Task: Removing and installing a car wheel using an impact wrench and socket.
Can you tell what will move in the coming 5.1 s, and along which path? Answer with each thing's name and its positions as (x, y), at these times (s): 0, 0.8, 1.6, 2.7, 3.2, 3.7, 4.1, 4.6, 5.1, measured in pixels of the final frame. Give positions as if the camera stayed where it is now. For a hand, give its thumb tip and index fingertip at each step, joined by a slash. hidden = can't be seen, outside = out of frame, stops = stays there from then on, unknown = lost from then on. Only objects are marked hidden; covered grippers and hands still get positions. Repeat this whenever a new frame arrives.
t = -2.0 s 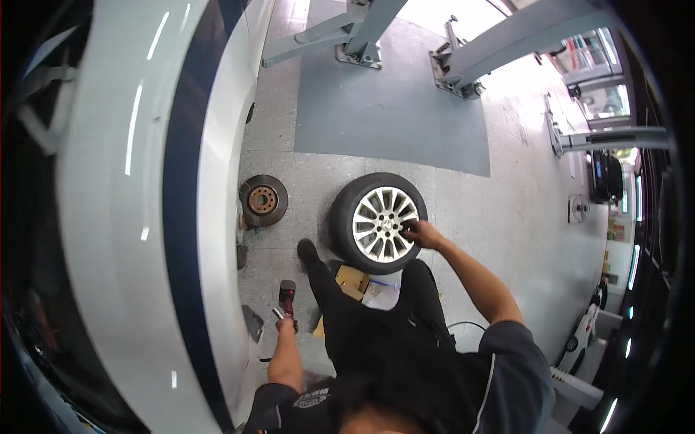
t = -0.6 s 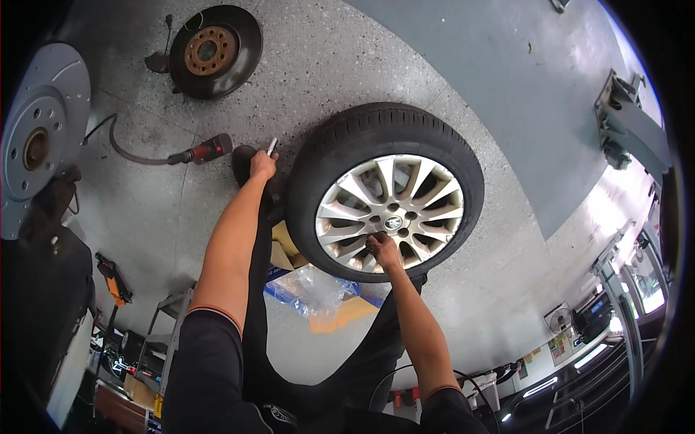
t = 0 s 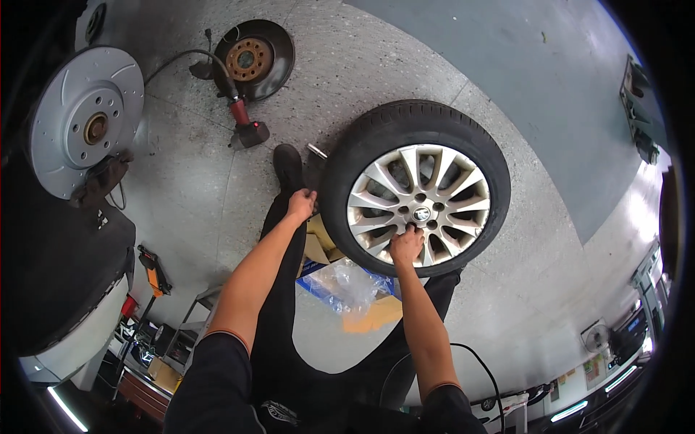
car wheel with silver alloy rim: (417, 195) (415, 193) (469, 78) (355, 4) (315, 14) (303, 1) (246, 19) (140, 137) (124, 127)
left hand: (315, 192)/(313, 197) (391, 246)/(381, 226) (357, 103)/(325, 123) (240, 102)/(219, 101) (320, 89)/(334, 81) (313, 81)/(316, 58) (292, 131)/(289, 100) (227, 161)/(216, 141) (200, 156)/(186, 140)
right hand: (398, 233)/(410, 227) (411, 250)/(427, 239) (592, 75)/(562, 83) (406, 64)/(406, 45) (321, 33)/(314, 23) outside (257, 3)/outside (115, 242)/(120, 205) (78, 183)/(76, 188)

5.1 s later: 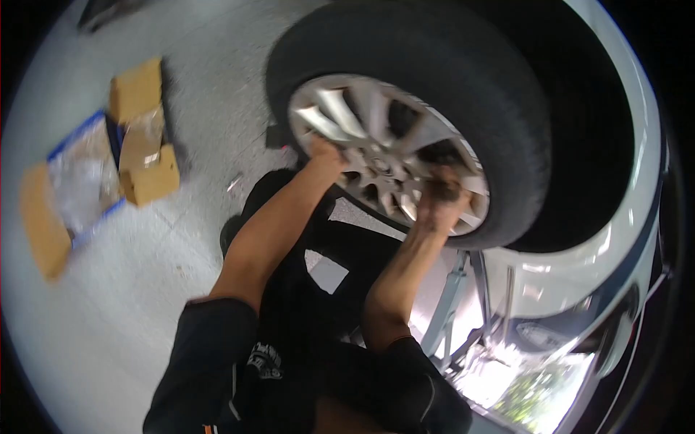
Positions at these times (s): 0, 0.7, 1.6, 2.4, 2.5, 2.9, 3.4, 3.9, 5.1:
car wheel with silver alloy rim: (404, 130) (426, 120) (429, 126) (449, 114) (436, 127) (437, 124) (439, 132) stops
left hand: (319, 126)/(336, 120) (346, 106)/(361, 104) (353, 104)/(368, 103) (359, 96)/(366, 99) (361, 96)/(369, 99) (356, 95)/(361, 95) (343, 93)/(363, 88) (344, 86)/(364, 80) (352, 76)/(370, 79)
right hand: (444, 172)/(446, 165) (453, 153)/(460, 145) (462, 156)/(463, 152) (496, 244)/(516, 241) (490, 224)/(522, 231) (487, 215)/(524, 233) (483, 220)/(517, 235) (481, 222)/(510, 237) (473, 232)/(501, 242)

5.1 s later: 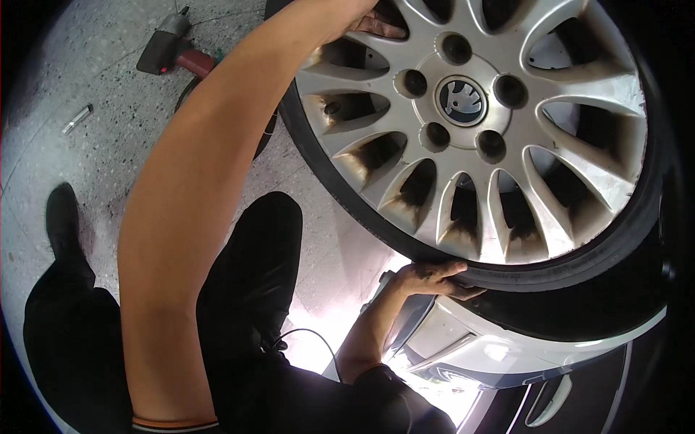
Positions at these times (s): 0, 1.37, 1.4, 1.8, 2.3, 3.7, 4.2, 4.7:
car wheel with silver alloy rim: (469, 109) (426, 95) (425, 96) (430, 93) (393, 55) stops
left hand: outside outside outside outside (302, 179)/(283, 172) (269, 299)/(255, 288) (262, 306)/(249, 300) (251, 323)/(249, 333)
right hand: (463, 269)/(486, 283) (451, 255)/(468, 278) (448, 254)/(463, 275) (434, 246)/(436, 261) (267, 334)/(259, 335) (233, 348)/(235, 344) (237, 352)/(241, 350) (256, 340)/(250, 333)

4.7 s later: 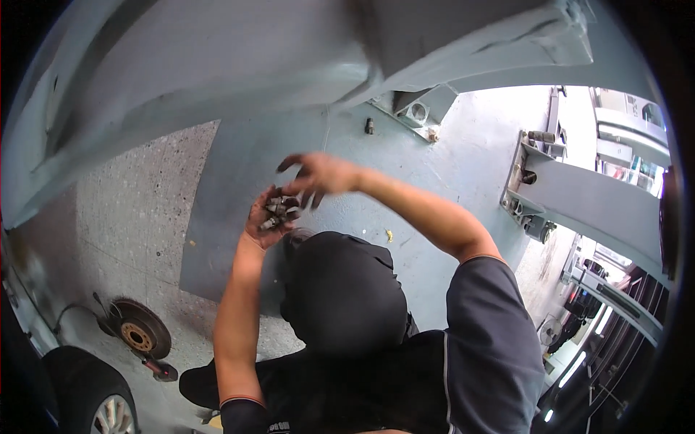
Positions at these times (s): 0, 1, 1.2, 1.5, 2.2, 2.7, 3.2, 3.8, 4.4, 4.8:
chrome deep socket: hidden (204, 432) (209, 411) (216, 383) outside outside outside outside outside outside
handful of lug bolts: (278, 212) (154, 409) (149, 426) outside (142, 422) (137, 421) (146, 419) (149, 420) (151, 416) (159, 431)
left hand: (266, 186)/(285, 190) (136, 411)/(136, 402) (138, 430)/(137, 425) outside/(153, 433) (134, 424)/(134, 418) (130, 422)/(131, 417) (131, 420)/(131, 415) (134, 421)/(133, 415) (136, 415)/(138, 412) (147, 431)/(150, 427)
right hand: (296, 179)/(295, 170) (148, 415)/(141, 407) (137, 431)/(136, 422) (215, 375)/(212, 374) (146, 432)/(140, 425) (143, 429)/(144, 422) (116, 433)/(117, 433) (117, 429)/(118, 426) (119, 427)/(118, 423) (122, 433)/(126, 432)

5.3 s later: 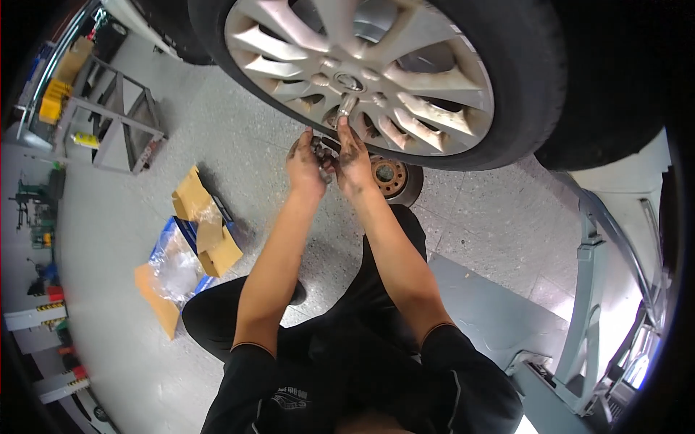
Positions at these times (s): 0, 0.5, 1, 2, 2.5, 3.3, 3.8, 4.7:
chrome deep socket: (345, 109) (348, 111) (357, 107) (355, 98) (352, 105) stops
handful of lug bolts: (323, 158) hidden hidden (357, 176) (360, 171) (364, 164) (361, 166) (356, 171)
left hand: (308, 130)/(316, 140) (311, 126)/(323, 125) (366, 119)/(352, 125) (360, 98)/(361, 114) (348, 96)/(353, 107) (347, 102)/(351, 113) (347, 104)/(351, 117) (346, 105)/(356, 118)
right hand: (346, 121)/(331, 127) (360, 122)/(324, 124) (379, 126)/(358, 120) (368, 155)/(362, 159) (382, 142)/(366, 141) (366, 142)/(358, 139) (356, 143)/(345, 140) (357, 147)/(348, 145)

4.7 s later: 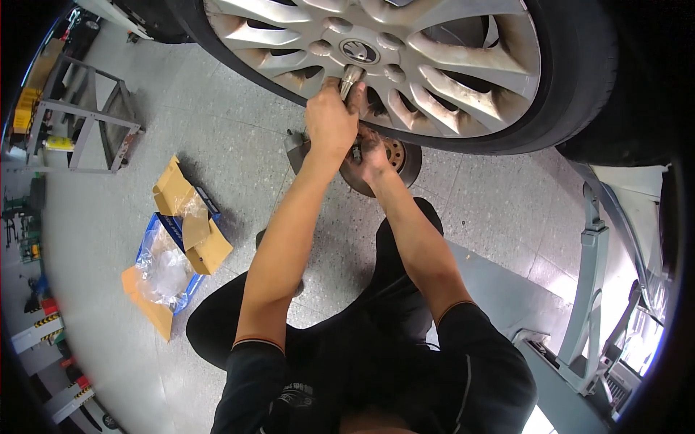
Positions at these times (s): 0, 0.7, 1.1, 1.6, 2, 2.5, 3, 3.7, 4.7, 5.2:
chrome deep socket: (350, 80) (350, 79) (337, 131) (326, 144) (325, 147) (324, 86) (326, 37) (329, 38) (327, 45) (327, 44)
handful of lug bolts: (356, 153) (360, 151) (361, 137) (353, 142) (349, 148) (357, 145) (354, 146) (341, 145) (340, 144) (345, 143)
left hand: (349, 78)/(360, 94) (361, 79)/(344, 81) (346, 131)/(329, 135) (333, 149)/(322, 147) (331, 152)/(323, 151) (319, 99)/(329, 105) (326, 36)/(326, 60) (344, 33)/(319, 36) (302, 37)/(334, 47) (307, 32)/(336, 43)
right hand: (356, 126)/(346, 124) (359, 126)/(354, 123) (368, 117)/(363, 120) (349, 121)/(351, 128) (343, 124)/(345, 133) (372, 113)/(356, 117) (364, 117)/(356, 120) (345, 116)/(337, 124) (345, 118)/(338, 122) (351, 117)/(346, 121)

